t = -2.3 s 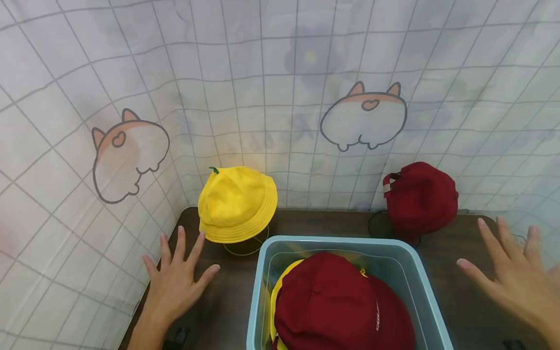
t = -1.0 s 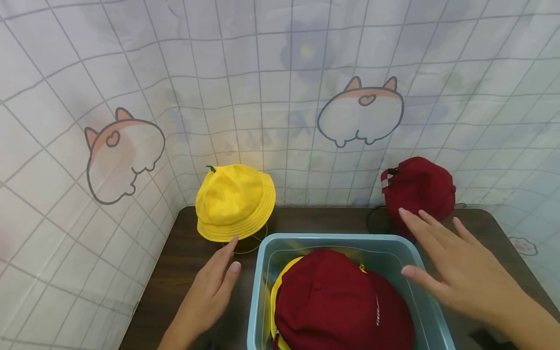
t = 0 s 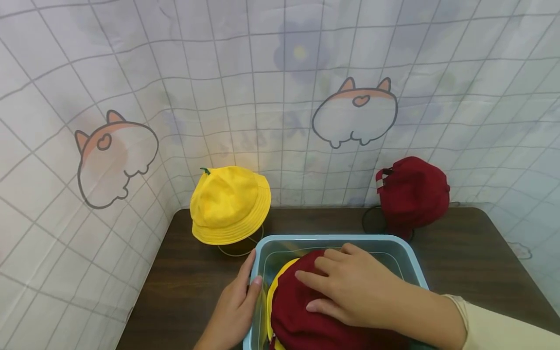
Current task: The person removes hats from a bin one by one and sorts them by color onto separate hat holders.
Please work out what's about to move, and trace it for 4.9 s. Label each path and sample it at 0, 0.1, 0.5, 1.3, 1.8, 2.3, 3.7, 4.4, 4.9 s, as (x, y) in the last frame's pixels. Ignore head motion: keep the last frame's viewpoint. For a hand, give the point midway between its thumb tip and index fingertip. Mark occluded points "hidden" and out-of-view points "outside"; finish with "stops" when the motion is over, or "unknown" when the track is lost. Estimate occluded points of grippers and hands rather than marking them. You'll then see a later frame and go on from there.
dark red baseball cap: (322, 306) (321, 306) (321, 306) (323, 305) (323, 306) (322, 308) (352, 260) (396, 201) (427, 163)
right hand: (302, 287) (302, 288) (305, 293) (312, 289) (313, 293) (317, 297) (383, 227) (441, 164) (473, 113)

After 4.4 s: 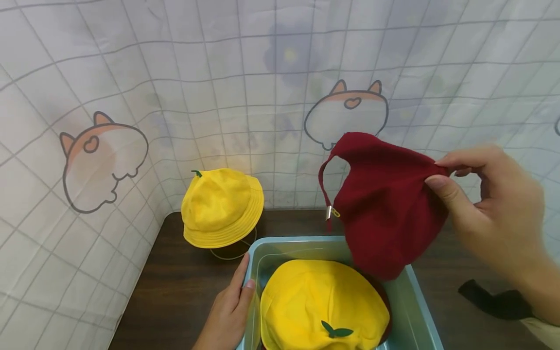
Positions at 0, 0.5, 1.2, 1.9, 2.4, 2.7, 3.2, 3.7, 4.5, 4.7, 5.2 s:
dark red baseball cap: (387, 202) (417, 164) (437, 137) (411, 164) (415, 174) (415, 181) (410, 190) (405, 196) stops
left hand: (253, 261) (253, 260) (254, 261) (253, 260) (252, 261) (252, 261) (253, 260) (253, 261) (253, 259) (262, 245) (324, 177)
right hand: (429, 166) (460, 115) (466, 94) (419, 126) (427, 139) (432, 147) (432, 158) (430, 169) (429, 178) (440, 177) (452, 197)

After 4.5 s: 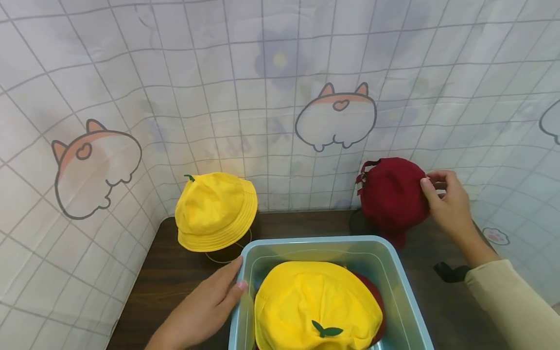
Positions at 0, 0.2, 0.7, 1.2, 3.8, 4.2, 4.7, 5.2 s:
dark red baseball cap: (394, 196) (395, 197) (395, 197) (395, 197) (388, 195) (382, 188) stops
left hand: (246, 262) (253, 247) (314, 178) (361, 172) (354, 169) (320, 178) (273, 226) (248, 255)
right hand: (420, 177) (430, 176) (443, 195) (421, 226) (385, 246) (399, 227) (377, 225) (339, 276)

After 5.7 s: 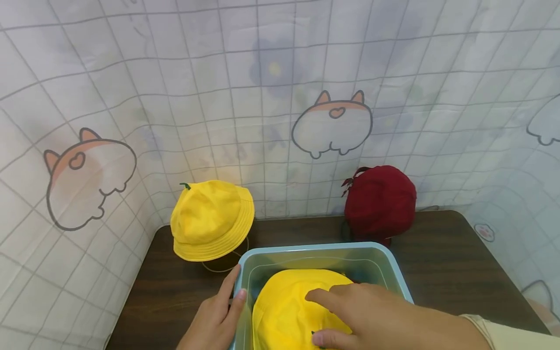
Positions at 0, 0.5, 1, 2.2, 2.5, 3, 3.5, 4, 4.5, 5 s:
yellow bucket hat with green sprout: (302, 311) (302, 313) (298, 316) (310, 307) (303, 298) (275, 246) (231, 194) (196, 189) (194, 204) (201, 218)
left hand: (246, 272) (247, 275) (246, 276) (246, 275) (250, 285) (246, 277) stops
right hand: (308, 317) (311, 344) (313, 333) (323, 268) (320, 247) (293, 199) (253, 150) (198, 148) (189, 169) (192, 184)

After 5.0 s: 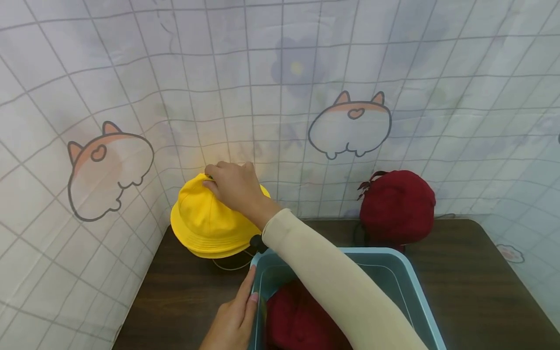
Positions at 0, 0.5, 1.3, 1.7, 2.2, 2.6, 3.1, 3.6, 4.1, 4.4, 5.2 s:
yellow bucket hat with green sprout: (217, 215) (220, 213) (222, 212) (221, 214) (227, 217) stops
dark red baseball cap: (304, 319) (304, 319) (304, 319) (304, 319) (304, 319) (304, 319) (304, 319) (304, 319) (304, 319) (304, 319) (325, 309)
left hand: (260, 273) (238, 262) (179, 229) (178, 231) (188, 233) (189, 233) (186, 232) (183, 221) (241, 254) (258, 265) (263, 274)
right hand: (208, 180) (239, 152) (266, 193) (268, 198) (270, 206) (271, 207) (271, 203) (273, 169) (283, 202) (287, 241) (291, 329)

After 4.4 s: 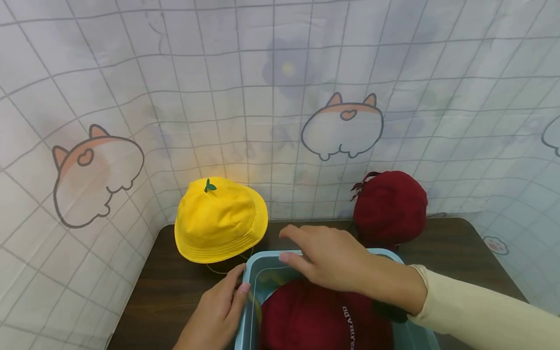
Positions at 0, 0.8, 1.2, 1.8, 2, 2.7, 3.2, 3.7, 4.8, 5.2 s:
dark red baseball cap: (324, 319) (319, 312) (319, 312) (317, 311) (308, 311) (315, 307) (329, 284) (356, 235) (415, 172) (400, 184)
right hand: (280, 245) (285, 333) (289, 347) (298, 336) (306, 326) (328, 284) (355, 251) (392, 201) (443, 134) (419, 148)

